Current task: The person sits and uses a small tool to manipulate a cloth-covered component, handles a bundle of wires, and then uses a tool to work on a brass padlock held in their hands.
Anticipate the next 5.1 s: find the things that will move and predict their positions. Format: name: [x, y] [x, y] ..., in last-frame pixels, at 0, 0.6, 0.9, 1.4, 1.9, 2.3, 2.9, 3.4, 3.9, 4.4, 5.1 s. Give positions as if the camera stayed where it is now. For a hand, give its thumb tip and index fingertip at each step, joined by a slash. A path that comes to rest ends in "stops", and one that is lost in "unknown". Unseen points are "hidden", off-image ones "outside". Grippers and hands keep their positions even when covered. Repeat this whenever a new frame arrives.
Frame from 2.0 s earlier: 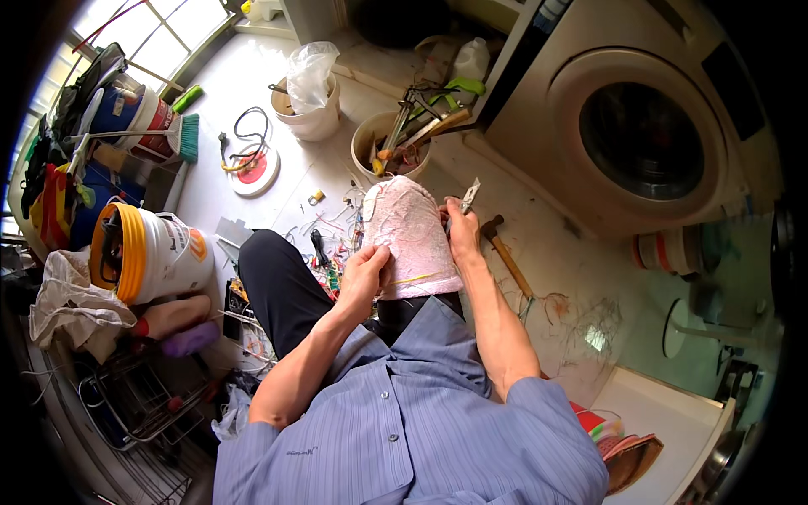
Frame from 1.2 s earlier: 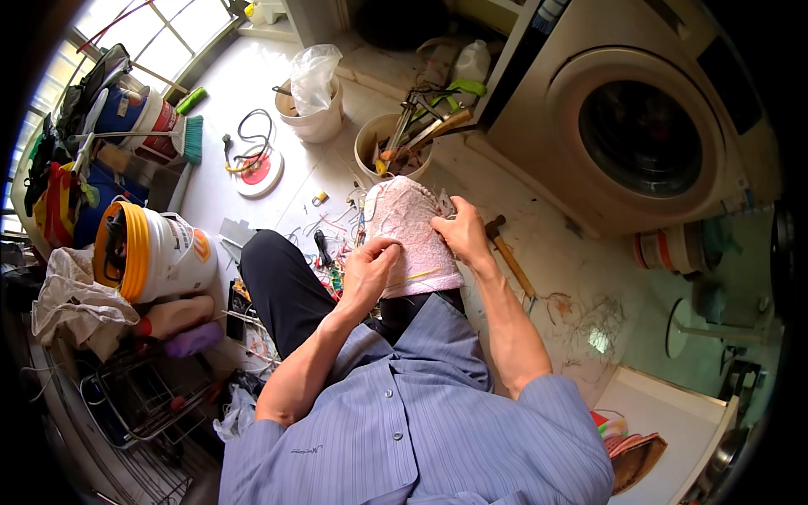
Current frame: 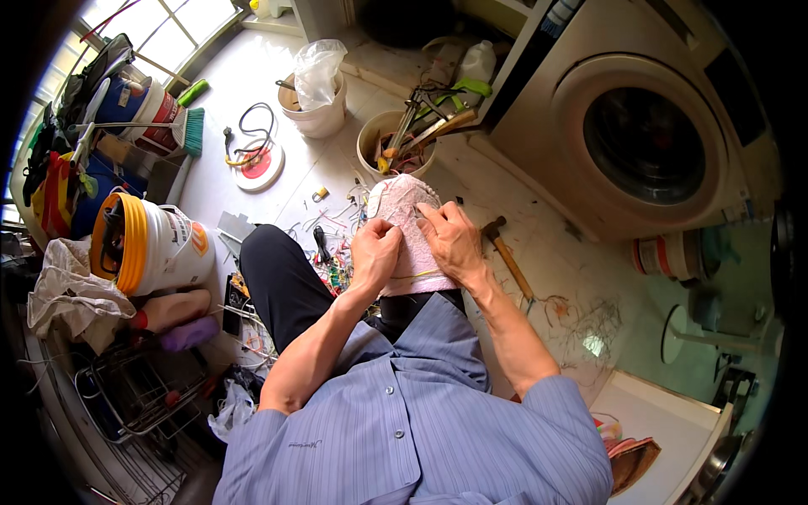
thin pink insulated wire: [400, 223] [410, 217] [411, 217] [408, 217] [403, 222] [405, 223] [406, 231] [400, 242] [396, 253] [391, 265] [375, 288]
left hand: [394, 230]/[395, 237] [403, 220]/[401, 223] [402, 221]/[399, 223] [400, 223]/[398, 226] [392, 234]/[392, 239] [393, 235]/[393, 241] [393, 245]/[394, 252] [385, 261]/[385, 268] [377, 279]/[376, 287] [366, 303]/[367, 311] [333, 344]/[335, 348]

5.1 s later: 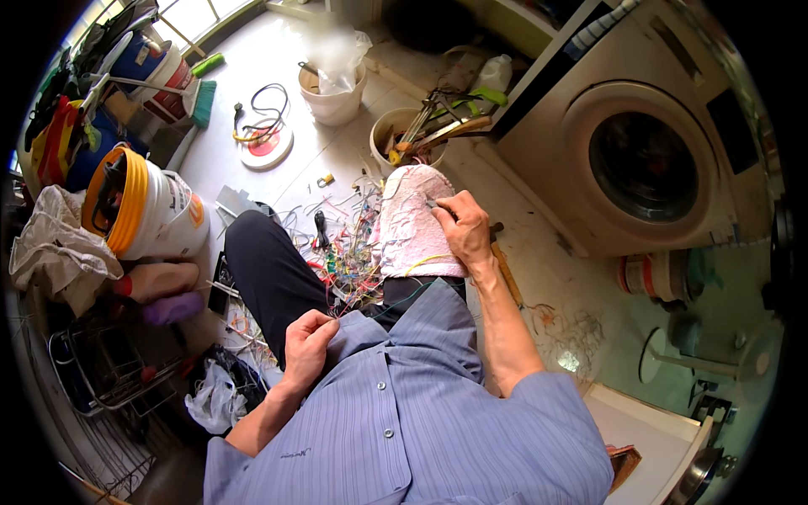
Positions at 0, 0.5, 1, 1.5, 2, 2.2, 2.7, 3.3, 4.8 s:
gray utility knife: [444, 210] [443, 206] [444, 206] [445, 207] [445, 206] [445, 207] [448, 207] [456, 229] [448, 238]
thin pink insulated wire: [379, 271] [379, 255] [379, 255] [411, 217] [412, 213] [411, 215] [407, 222] [427, 238] [411, 256]
bundle of bare copper wire: hidden hidden hidden hidden hidden hidden hidden [439, 220] [424, 232]
left hand: [335, 322]/[337, 327] [322, 322]/[317, 301] [368, 207]/[360, 179] [413, 223]/[408, 219] [411, 216]/[410, 216] [412, 219]/[410, 219] [406, 225]/[403, 226] [421, 239]/[429, 234] [398, 247]/[405, 251]
right hand: [438, 209]/[442, 202] [438, 209]/[442, 200] [439, 208]/[443, 201] [439, 210]/[444, 201] [438, 210]/[444, 202] [437, 210]/[443, 202] [441, 211]/[448, 202] [437, 217]/[433, 220] [426, 242]/[417, 234]

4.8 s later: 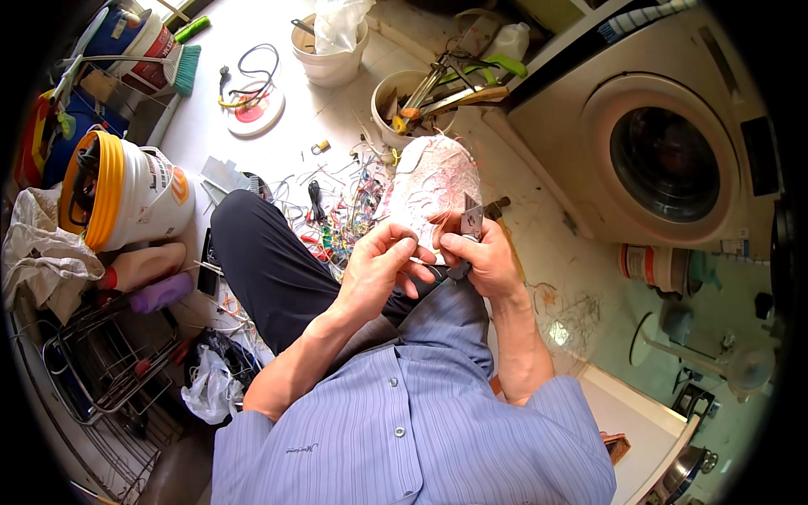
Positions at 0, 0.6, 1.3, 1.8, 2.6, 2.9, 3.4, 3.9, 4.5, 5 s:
gray utility knife: [470, 231] [464, 229] [470, 229] [467, 226] [457, 229] [462, 233] [477, 238] [488, 240] [477, 232] [471, 229]
thin pink insulated wire: [423, 245] [422, 241] [435, 252] [431, 248] [422, 249] [411, 253] [405, 246] [405, 251] [396, 230] [391, 220]
bundle of bare copper wire: [442, 222] [441, 223] [446, 231] [444, 235] [433, 262] [429, 268] [433, 275] [443, 266] [442, 247] [426, 230]
left hand: [411, 239]/[418, 242] [412, 238]/[418, 240] [425, 260]/[432, 258] [426, 258]/[430, 250] [415, 250]/[416, 246] [403, 241]/[401, 230] [398, 237]/[402, 238] [390, 244]/[394, 252] [380, 221]/[385, 236] [340, 177]/[347, 203]
right hand: [444, 235]/[434, 224] [443, 230]/[431, 227] [451, 220]/[444, 222] [439, 235]/[434, 230] [432, 231]/[425, 222] [447, 232]/[434, 231] [463, 243]/[450, 252] [503, 206]/[488, 220] [469, 215]/[456, 228] [460, 218]/[448, 232]

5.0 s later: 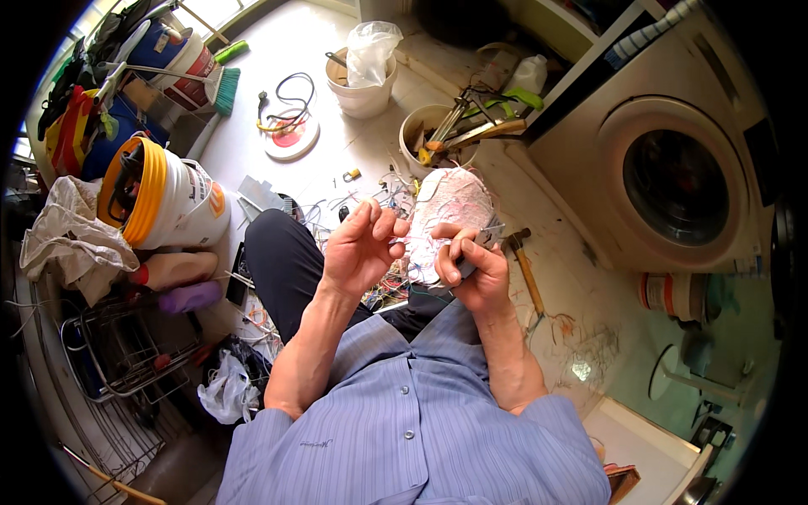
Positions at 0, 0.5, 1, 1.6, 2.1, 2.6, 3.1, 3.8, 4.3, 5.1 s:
gray utility knife: [477, 250] [481, 235] [516, 232] [567, 235] [563, 228] [550, 213] [595, 209] [591, 211] [586, 203] [545, 190]
thin pink insulated wire: [407, 240] [377, 227] [311, 234] [221, 272] [247, 269] [279, 264] hidden hidden hidden hidden
bundle of bare copper wire: [437, 250] [441, 242] [475, 238] [529, 235] [517, 242] [499, 233] [529, 228] [540, 224] [552, 210] [515, 177]
left hand: [362, 200]/[368, 223] [332, 190]/[334, 211] [265, 190]/[265, 209] [190, 234]/[192, 250] [243, 267]/[239, 262] [420, 246]/[423, 221] [430, 246]/[434, 251] [359, 249]/[364, 253] [324, 249]/[328, 244] [482, 205]/[483, 177]
right hand: [468, 240]/[457, 253] [470, 226]/[462, 242] [505, 219]/[497, 231] [567, 216]/[563, 218] [566, 200]/[557, 206] [555, 182]/[544, 191] [606, 180]/[598, 185] [599, 182]/[593, 185] [585, 179]/[578, 180] [519, 181]/[515, 192]

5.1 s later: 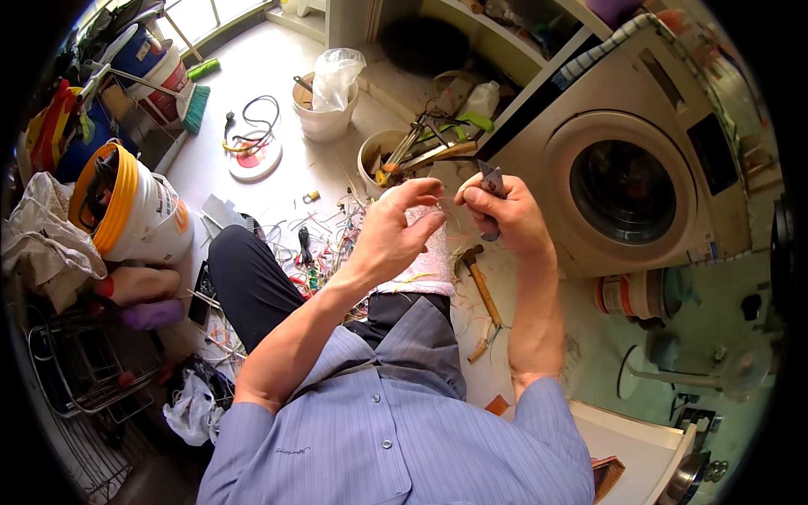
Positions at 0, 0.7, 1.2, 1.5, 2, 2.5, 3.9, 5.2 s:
gray utility knife: [492, 197] [466, 222] [444, 240] [440, 252] [448, 252] [448, 257] [446, 275] [458, 283]
bundle of bare copper wire: [465, 187] [438, 208] [412, 235] [402, 248] [416, 243] [412, 251] [407, 278] [445, 287]
left hand: [436, 214]/[436, 189] [421, 228]/[427, 223] [394, 232]/[398, 232] [384, 237]/[389, 238] [389, 241]/[394, 221] [400, 253]/[406, 252] [392, 274]/[396, 277] [373, 274]/[374, 272]
right hand: [469, 191]/[465, 201] [444, 210]/[438, 215] [418, 239]/[413, 241] [413, 248]/[410, 251] [423, 243]/[418, 247] [425, 252]/[420, 254] [423, 271]/[418, 275] [449, 287]/[456, 284]

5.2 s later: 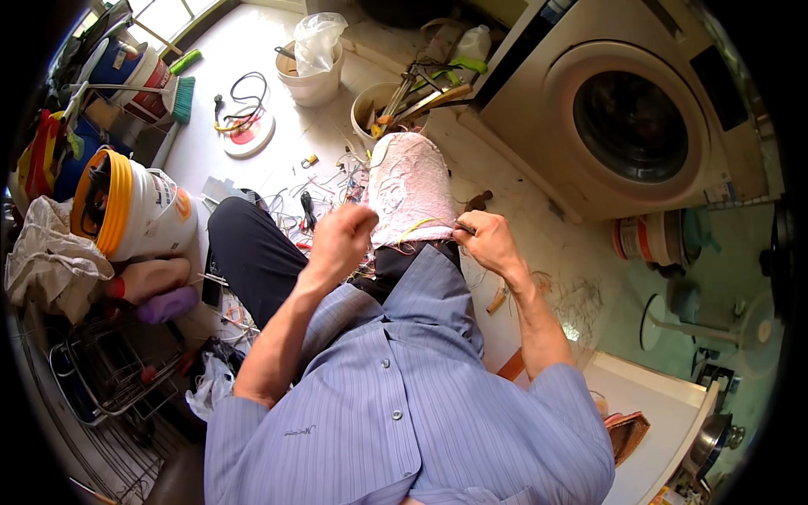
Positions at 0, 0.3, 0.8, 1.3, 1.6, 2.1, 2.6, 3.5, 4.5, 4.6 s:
gray utility knife: [465, 227] [505, 146] outside [466, 107] [469, 175] [470, 197] [397, 177] [371, 166] [282, 201] [283, 196]
bundle of bare copper wire: [451, 232] [493, 193] [326, 16] [452, 109] [454, 162] [458, 169] hidden hidden hidden hidden
left hand: [373, 225]/[374, 223] [359, 154]/[361, 142] [413, 43]/[425, 23] [358, 143]/[368, 154] [400, 193]/[399, 193] [401, 198]/[404, 195] [416, 222]/[411, 181] [224, 208]/[237, 208] [181, 198]/[191, 200] [181, 196]/[190, 197]
right hand: [455, 232]/[462, 228] [480, 158]/[482, 159] outside [469, 122]/[448, 104] [454, 172]/[446, 154] [456, 187]/[451, 195] [379, 185]/[379, 194] [356, 175]/[352, 172] [268, 214]/[262, 216] [268, 209]/[262, 210]

